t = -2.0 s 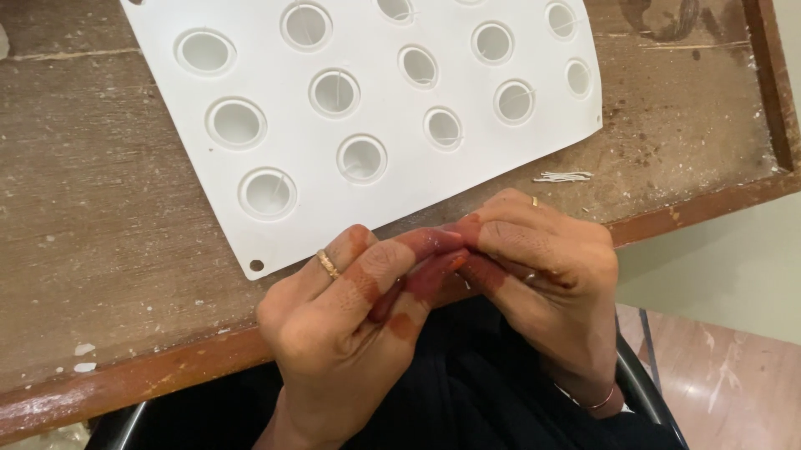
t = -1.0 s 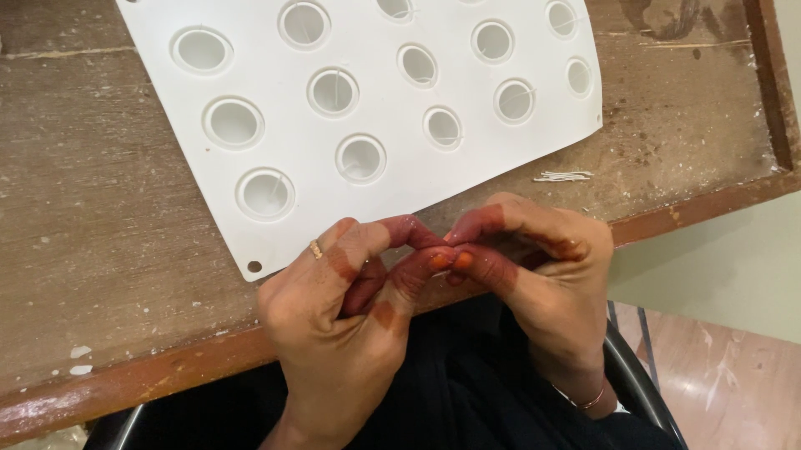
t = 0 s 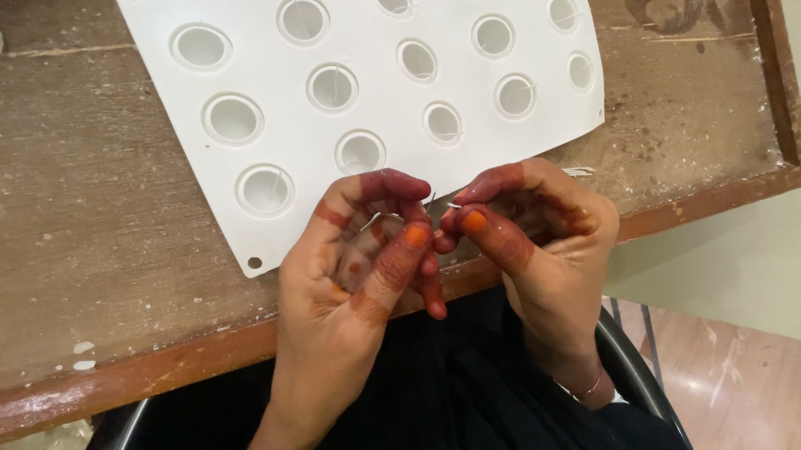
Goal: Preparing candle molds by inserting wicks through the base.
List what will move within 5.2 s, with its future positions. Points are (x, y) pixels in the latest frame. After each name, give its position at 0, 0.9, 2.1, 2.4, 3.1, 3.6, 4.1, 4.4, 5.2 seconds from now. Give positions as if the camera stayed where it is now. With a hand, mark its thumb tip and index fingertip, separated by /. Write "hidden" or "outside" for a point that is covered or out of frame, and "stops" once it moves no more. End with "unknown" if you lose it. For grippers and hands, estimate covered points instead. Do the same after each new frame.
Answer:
long metal needle: (429, 200) (429, 216) (421, 207) (432, 217) (439, 221) (443, 222) (446, 222) (447, 220) (458, 228)
short white wick: (454, 206) (437, 219) (446, 208) (444, 211) (447, 215) (452, 217) (455, 216) (455, 215) (479, 226)
left hand: (416, 231)/(414, 183) (428, 241)/(422, 211) (415, 234)/(405, 194) (424, 242)/(414, 216) (432, 248)/(424, 227) (435, 250)/(430, 228) (439, 247)/(435, 228) (441, 246)/(434, 224) (460, 243)/(445, 211)
right hand: (467, 213)/(468, 195) (452, 228)/(462, 207) (455, 211)/(462, 201) (448, 214)/(456, 206) (453, 222)/(462, 213) (456, 223)/(466, 215) (458, 224)/(466, 216) (453, 223)/(464, 215) (472, 239)/(471, 227)

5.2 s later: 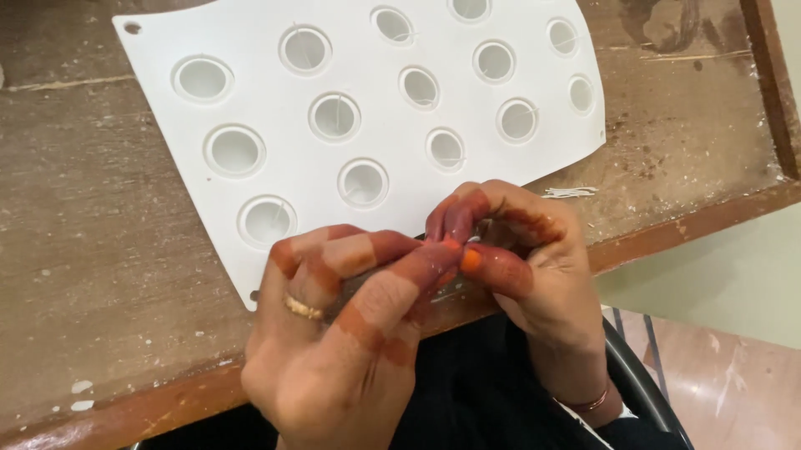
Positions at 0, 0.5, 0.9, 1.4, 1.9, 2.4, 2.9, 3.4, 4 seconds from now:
long metal needle: (453, 243) (462, 250) (457, 252) (454, 261) (454, 242) (456, 248) (482, 260) (490, 247) hidden
short white wick: (473, 239) (466, 255) (468, 246) (482, 248) (498, 237) (495, 245) (510, 248) (535, 245) (488, 295)
left hand: (456, 257)/(440, 229) (467, 253)/(424, 244) (449, 251)/(412, 232) (433, 259)/(434, 247) (410, 243)/(436, 226) (445, 248)/(414, 226) (468, 273)/(435, 260) (467, 265)/(448, 236) (463, 284)/(459, 258)
right hand: (467, 252)/(465, 240) (467, 265)/(465, 254) (462, 267)/(454, 249) (468, 267)/(468, 250) (489, 248)/(485, 234) (469, 256)/(480, 235) (485, 247)/(511, 221) (516, 227)/(525, 225) (477, 251)/(500, 266)

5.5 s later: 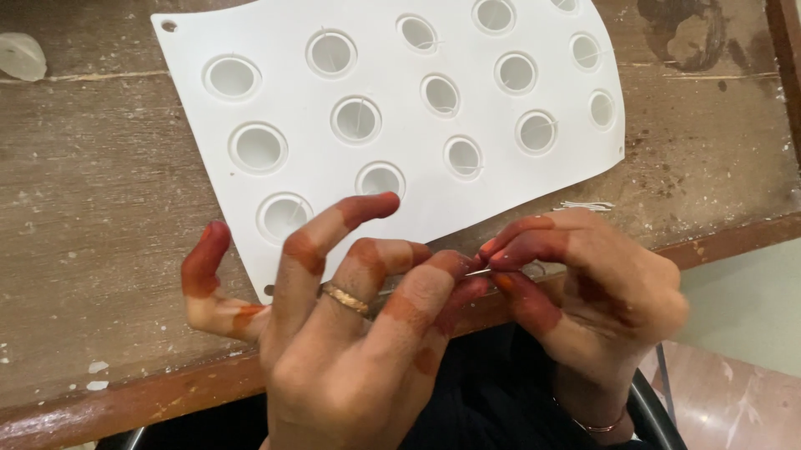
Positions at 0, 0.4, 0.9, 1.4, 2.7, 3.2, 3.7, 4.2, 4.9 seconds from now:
white silicone candle mold: (428, 99) (428, 99) (428, 99) (436, 94) (328, 72) (307, 55) (315, 79) (308, 84) (311, 86)
long metal needle: (478, 271) (510, 215) (518, 221) (544, 213) (423, 43) (459, 191) (458, 224) (463, 239) (463, 217)
short white wick: (536, 266) (586, 228) (588, 234) (614, 229) hidden hidden hidden hidden (571, 229)
left hand: (469, 263)/(452, 270) (332, 309)/(259, 219) (163, 254)/(230, 164) (248, 186)/(271, 149) (342, 177)/(348, 150) (278, 168)/(291, 136) (299, 191)/(287, 150) (304, 199)/(288, 162) (309, 200)/(300, 167)
right hand: (498, 264)/(513, 243) (596, 229)/(604, 221) (595, 226)/(600, 222) (623, 225)/(631, 223) (456, 109)/(442, 68) (564, 195)/(558, 183) (553, 242)/(584, 234) (564, 255)/(597, 242) (552, 214)/(584, 207)

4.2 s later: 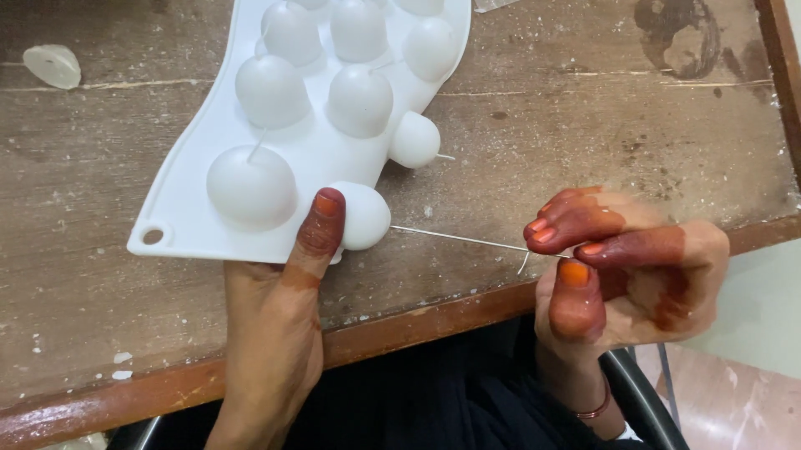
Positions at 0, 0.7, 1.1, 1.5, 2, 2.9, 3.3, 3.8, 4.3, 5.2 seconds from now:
white silicone candle mold: (343, 98) (345, 99) (350, 105) (350, 104) (359, 98) (364, 86) (365, 89) (366, 86) (372, 87) (374, 89)
long metal needle: (482, 243) (480, 222) (485, 222) (485, 225) (485, 230) (487, 228) (482, 228) (476, 225) (464, 224) (460, 225)
short white wick: hidden (586, 234) (605, 234) (606, 236) (601, 246) (602, 250) (604, 251) (598, 252) (588, 257) (569, 260)
left hand: (331, 203)/(312, 167) (335, 204)/(324, 172) (361, 239)/(339, 188) (363, 236)/(345, 190) (374, 236)/(356, 194) (393, 240)/(373, 200) (396, 243)/(372, 201) (392, 238)/(377, 205) (404, 238)/(387, 208) (319, 302)/(345, 233)
right hand: (581, 259)/(612, 247) (568, 220)/(599, 213) (585, 223)/(617, 214) (589, 227)/(621, 216) (578, 234)/(613, 211) (564, 217)/(614, 210) (556, 217)/(611, 209) (547, 213)/(595, 218) (532, 215)/(582, 221) (517, 221)/(565, 221)

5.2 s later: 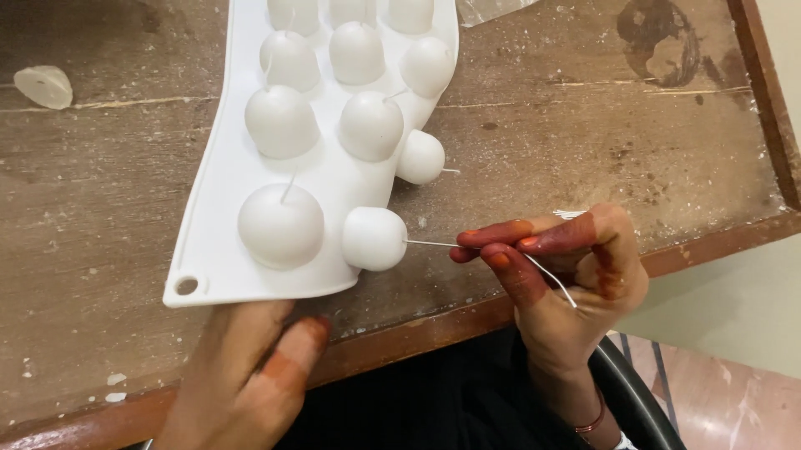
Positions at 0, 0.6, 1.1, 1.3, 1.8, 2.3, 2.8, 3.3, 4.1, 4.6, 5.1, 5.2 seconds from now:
white silicone candle mold: (350, 115) (349, 116) (357, 119) (357, 121) (322, 144) (383, 180) (439, 217) (414, 231) (500, 222) (497, 211) (485, 205) (489, 208)
long metal needle: (443, 244) (439, 250) (442, 252) (437, 256) (415, 298) hidden hidden hidden (333, 275) (349, 266) (338, 245) (344, 243)
short white wick: (551, 276) (545, 277) (550, 278) (536, 273) (466, 322) (483, 326) hidden hidden hidden hidden hidden hidden
left hand: (305, 324)/(331, 253) (318, 279)/(317, 260) (327, 285)/(311, 257) (339, 286)/(320, 253) (300, 312)/(291, 266) (342, 280)/(324, 249) (358, 303)/(340, 221) (321, 337)/(339, 244) (311, 290)/(290, 252) (328, 270)/(316, 251) (321, 236)/(310, 226) (330, 239)/(315, 229)
right hand: (499, 239)/(545, 238) (491, 245)/(535, 241) (492, 250)/(535, 249) (479, 257)/(512, 256) (523, 426)/(499, 224) (422, 166)/(382, 100) (486, 317)/(558, 290) (449, 436)/(468, 343) (618, 238)/(650, 162) (618, 261)/(623, 230) (472, 249)/(472, 210) (396, 258)/(393, 222)

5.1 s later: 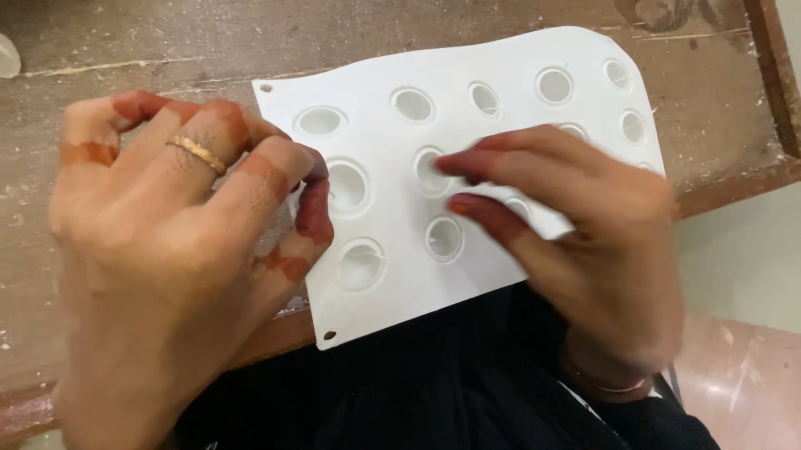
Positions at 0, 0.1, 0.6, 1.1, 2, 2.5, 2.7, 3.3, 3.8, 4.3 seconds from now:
white silicone candle mold: (491, 148) (495, 150) (484, 149) (488, 155) (480, 158) (484, 161) (483, 161) (482, 162) (479, 164) (477, 168)
long metal needle: (329, 194) (336, 193) (367, 188) (374, 181) (383, 188) (401, 191) (404, 188) (414, 185) (424, 185) (519, 154)
left hand: (310, 186)/(297, 171) (321, 189)/(303, 175) (360, 195)/(334, 189) (346, 205)/(278, 142) (330, 210)/(280, 163) (339, 209)/(283, 163) (336, 215)/(280, 164) (337, 212)/(280, 164) (333, 211)/(276, 166) (312, 198)/(278, 167)
right hand: (474, 200)/(475, 156) (392, 211)/(389, 169) (367, 204)/(359, 166) (377, 189)/(376, 164) (405, 188)/(419, 175) (432, 183)/(449, 175) (436, 178)/(455, 166) (444, 175)/(468, 162) (453, 172)/(485, 167) (580, 154)/(596, 156)

